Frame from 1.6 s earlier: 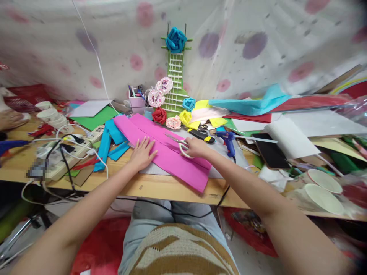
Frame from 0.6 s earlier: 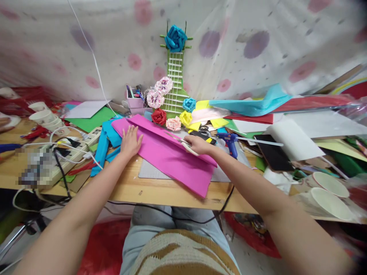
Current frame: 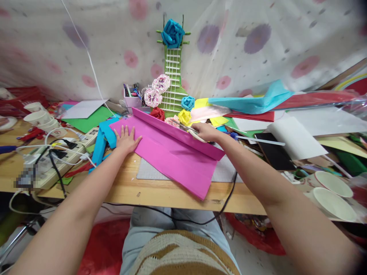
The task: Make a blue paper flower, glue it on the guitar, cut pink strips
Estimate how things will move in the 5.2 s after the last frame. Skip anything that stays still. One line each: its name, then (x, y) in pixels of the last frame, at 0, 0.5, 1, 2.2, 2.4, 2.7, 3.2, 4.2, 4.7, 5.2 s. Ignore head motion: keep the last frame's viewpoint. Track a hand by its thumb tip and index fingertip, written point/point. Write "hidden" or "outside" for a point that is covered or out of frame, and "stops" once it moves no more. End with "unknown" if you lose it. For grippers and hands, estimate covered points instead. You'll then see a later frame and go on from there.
pink crepe paper sheet: (169, 153) (169, 153) (168, 152) (163, 156) (161, 156) (162, 155) (164, 158) (156, 149) (160, 150) (148, 152)
white-handled scissors: (189, 130) (189, 128) (187, 129) (194, 134) (215, 155) (231, 171) (192, 138) (187, 123) (198, 125) (182, 129)
left hand: (141, 136)/(133, 128) (140, 144)/(135, 136) (140, 146)/(138, 146) (152, 161)/(154, 153) (176, 189)/(180, 171) (174, 202)/(188, 182) (128, 124)/(124, 117) unknown
right hand: (190, 134)/(192, 134) (191, 131)/(193, 128) (189, 132)/(190, 129) (195, 142)/(200, 140) (211, 160)/(218, 164) (231, 173)/(241, 186) (194, 146)/(199, 141) (189, 133)/(191, 128) (197, 134)/(199, 131) (184, 136)/(186, 132)

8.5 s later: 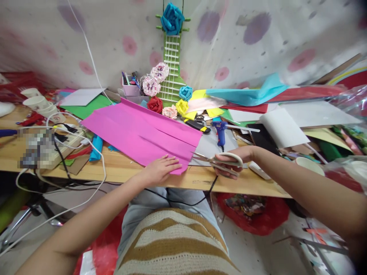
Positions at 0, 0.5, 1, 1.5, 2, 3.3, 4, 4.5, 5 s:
pink crepe paper sheet: (143, 135) (144, 131) (143, 133) (149, 145) (149, 145) (149, 145) (149, 143) (151, 144) (148, 131)
white-handled scissors: (215, 160) (218, 144) (174, 118) (199, 94) (201, 94) (222, 75) (188, 115) (185, 108) (194, 117)
green craft guitar with paper flowers: (170, 73) (170, 73) (170, 73) (170, 73) (172, 69) (197, 59) stops
left hand: (172, 173)/(182, 168) (173, 159)/(176, 156) (173, 158)/(176, 158) unknown
right hand: (214, 155)/(218, 176) (221, 153)/(228, 154) (176, 124)/(180, 120) (187, 102)/(190, 101) (193, 96)/(194, 96) (211, 84)/(218, 83) (194, 123)/(195, 117) (187, 116)/(191, 109) (187, 117)/(192, 121)

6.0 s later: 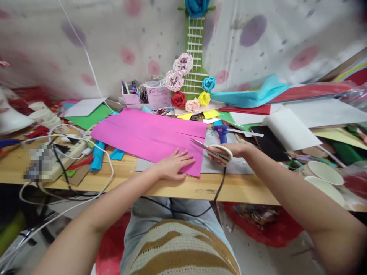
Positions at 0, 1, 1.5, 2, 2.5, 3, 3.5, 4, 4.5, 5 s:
pink crepe paper sheet: (151, 139) (151, 133) (153, 129) (154, 126) (152, 132) (153, 137) (151, 138) stops
white-handled scissors: (210, 149) (210, 146) (210, 136) (212, 135) (236, 151) (226, 159) (220, 156) stops
left hand: (183, 175)/(195, 160) (187, 154)/(190, 153) unknown
right hand: (207, 150)/(211, 160) (208, 143)/(213, 156) (209, 131)/(206, 147) (209, 133)/(207, 148) (231, 146)/(235, 163) (224, 156)/(232, 173) (218, 157)/(222, 164) (217, 156)/(226, 167) stops

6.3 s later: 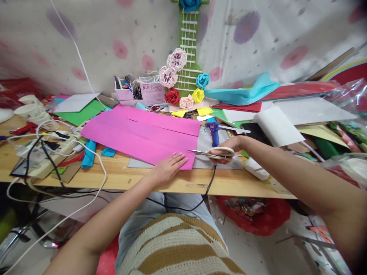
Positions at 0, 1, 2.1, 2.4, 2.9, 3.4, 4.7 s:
white-handled scissors: (210, 154) (208, 154) (202, 152) (202, 152) (203, 152) (199, 150) (195, 150)
right hand: (209, 153)/(216, 165) (205, 153)/(214, 164) (201, 150)/(208, 162) (201, 151)/(209, 160) (201, 149)/(210, 161) (197, 148)/(207, 160) (192, 147)/(203, 161)

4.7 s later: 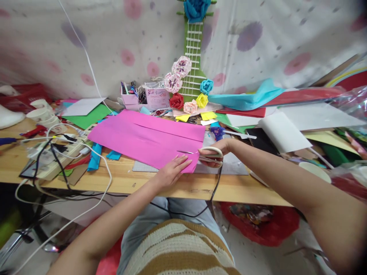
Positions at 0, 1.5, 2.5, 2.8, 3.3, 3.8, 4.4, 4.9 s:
white-handled scissors: (201, 154) (190, 150) (188, 153) (184, 153) (179, 153) (178, 153) (176, 152) (172, 152)
left hand: (182, 172)/(192, 161) (181, 173)/(191, 160) (161, 157)/(154, 144) (161, 157)/(154, 144) (160, 156)/(151, 142) (159, 156)/(151, 142) (158, 155)/(149, 141) (154, 154)/(147, 140)
right hand: (197, 151)/(208, 166) (187, 148)/(201, 163) (184, 152)/(196, 161) (181, 152)/(192, 162) (175, 154)/(187, 161) (175, 156)/(186, 162) (172, 154)/(184, 161) (166, 153)/(180, 160)

